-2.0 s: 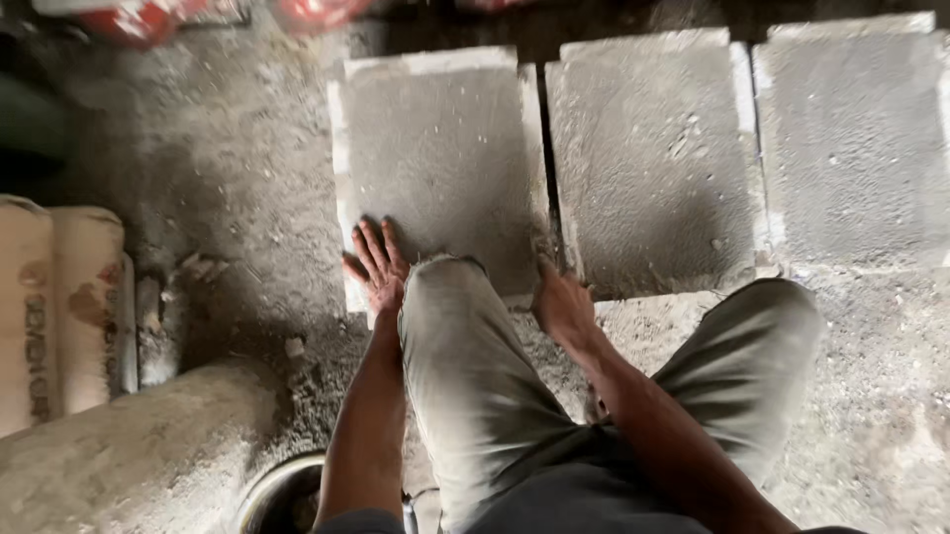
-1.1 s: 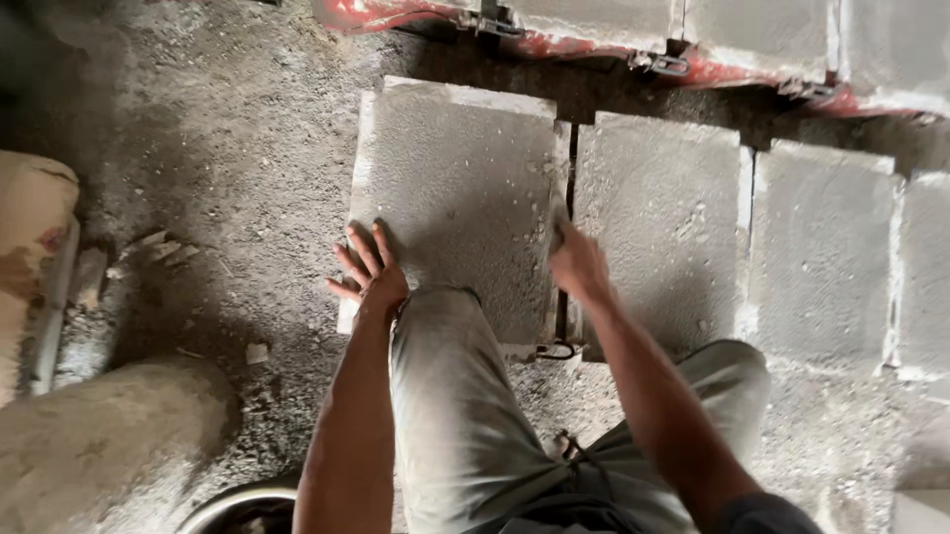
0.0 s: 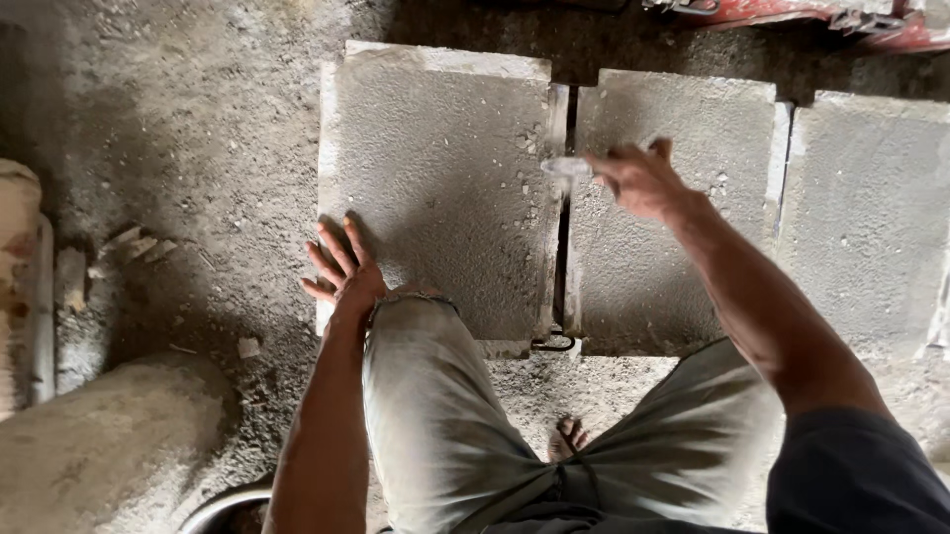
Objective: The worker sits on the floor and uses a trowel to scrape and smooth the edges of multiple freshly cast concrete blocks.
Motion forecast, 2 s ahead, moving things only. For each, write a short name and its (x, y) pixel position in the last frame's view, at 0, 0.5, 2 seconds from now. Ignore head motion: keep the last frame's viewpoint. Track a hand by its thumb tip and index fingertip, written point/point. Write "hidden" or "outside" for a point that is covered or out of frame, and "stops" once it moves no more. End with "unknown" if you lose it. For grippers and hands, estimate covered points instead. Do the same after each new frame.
small metal trowel: (586, 166) (580, 266) (575, 188)
left hand: (382, 302)/(350, 227) (380, 305)/(346, 228) (427, 314)/(348, 229)
right hand: (607, 186)/(581, 164) (593, 291)/(571, 264) (576, 218)/(575, 203)

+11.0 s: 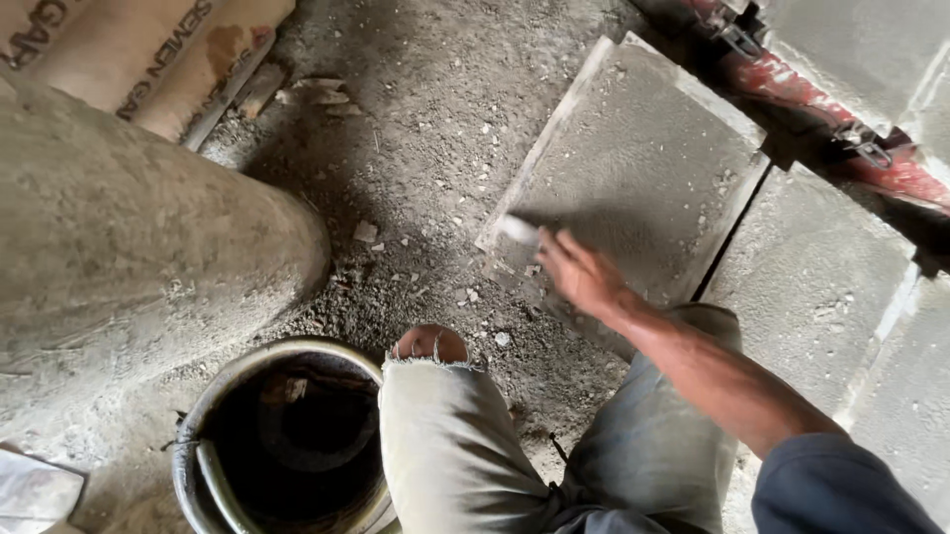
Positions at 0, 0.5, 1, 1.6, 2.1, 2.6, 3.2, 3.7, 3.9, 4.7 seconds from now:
small metal trowel: (534, 237) (564, 171) (518, 217) (716, 192) (798, 165) (768, 135) (710, 88) (672, 58) (646, 43) (744, 131)
right hand: (555, 251)/(540, 247) (568, 190)/(564, 187) (524, 220)/(532, 223) (700, 217)/(706, 187) (789, 189)/(783, 180) (763, 150)/(757, 142) (706, 107)/(692, 105) (672, 69)/(663, 82) (651, 58)/(649, 68) (730, 155)/(722, 164)

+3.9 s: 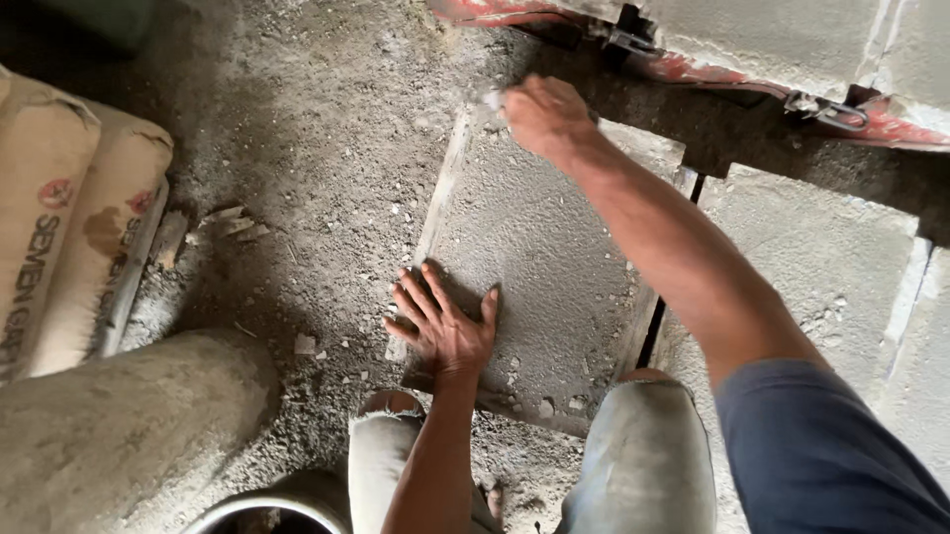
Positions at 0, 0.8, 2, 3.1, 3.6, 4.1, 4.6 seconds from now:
small metal trowel: (508, 104) (654, 154) (660, 148) (769, 429) (652, 448) (676, 387) (684, 311)
left hand: (495, 298)/(423, 273) (496, 299)/(425, 273) (495, 301)/(425, 274) (497, 290)/(439, 266) (634, 331)/(586, 273) stops
right hand: (518, 118)/(523, 125) (646, 185)/(642, 194) (646, 183)/(665, 147) (776, 440)/(782, 394) (632, 476)/(642, 444) (663, 406)/(670, 377) (672, 325)/(675, 304)

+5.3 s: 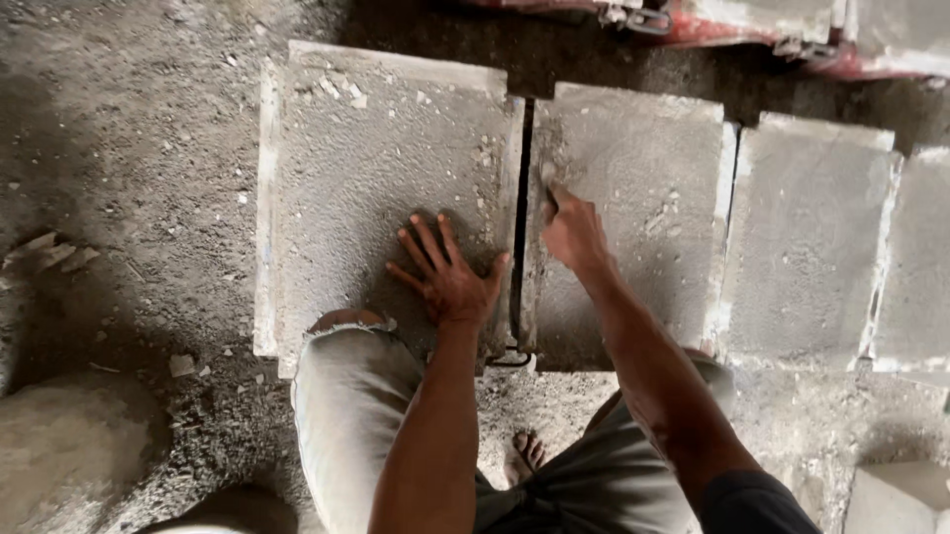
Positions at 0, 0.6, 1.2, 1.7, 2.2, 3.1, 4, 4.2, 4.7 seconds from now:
small metal trowel: (549, 194) (561, 109) (563, 153) (560, 196) (544, 246) (539, 323) (548, 180) (544, 170) (633, 147)
right hand: (538, 204)/(540, 186) (560, 116)/(563, 106) (560, 162)/(557, 140) (588, 204)/(558, 194) (547, 262)/(536, 240) (523, 302)/(520, 314) (536, 171)/(528, 196) (545, 156)/(535, 176) (638, 140)/(630, 158)

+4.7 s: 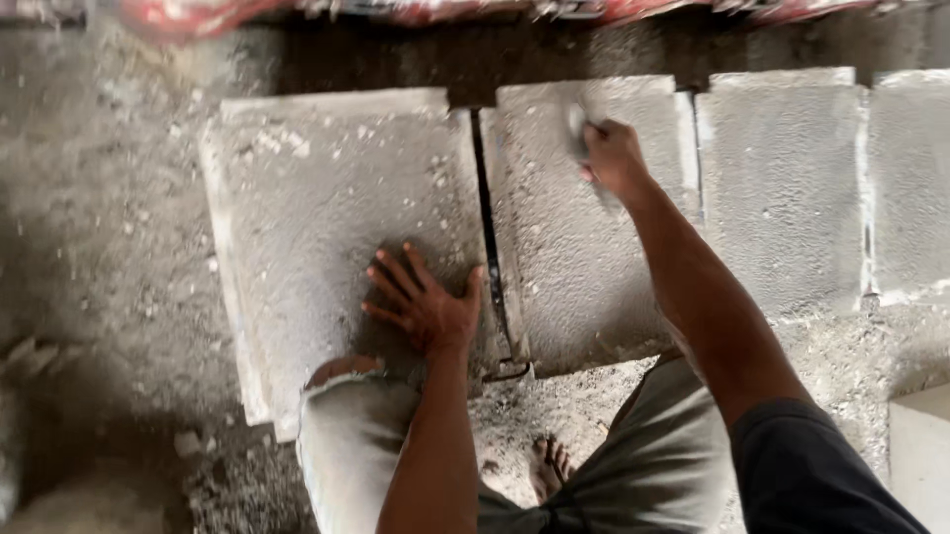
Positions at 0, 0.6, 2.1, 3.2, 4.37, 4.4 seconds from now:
small metal trowel: (588, 136) (690, 105) (655, 82) (586, 91) (531, 95) (522, 99)
right hand: (591, 129)/(587, 148) (683, 102)/(694, 126) (638, 87)/(661, 108) (559, 102)/(580, 96) (506, 104)/(537, 119) (503, 104)/(535, 117)

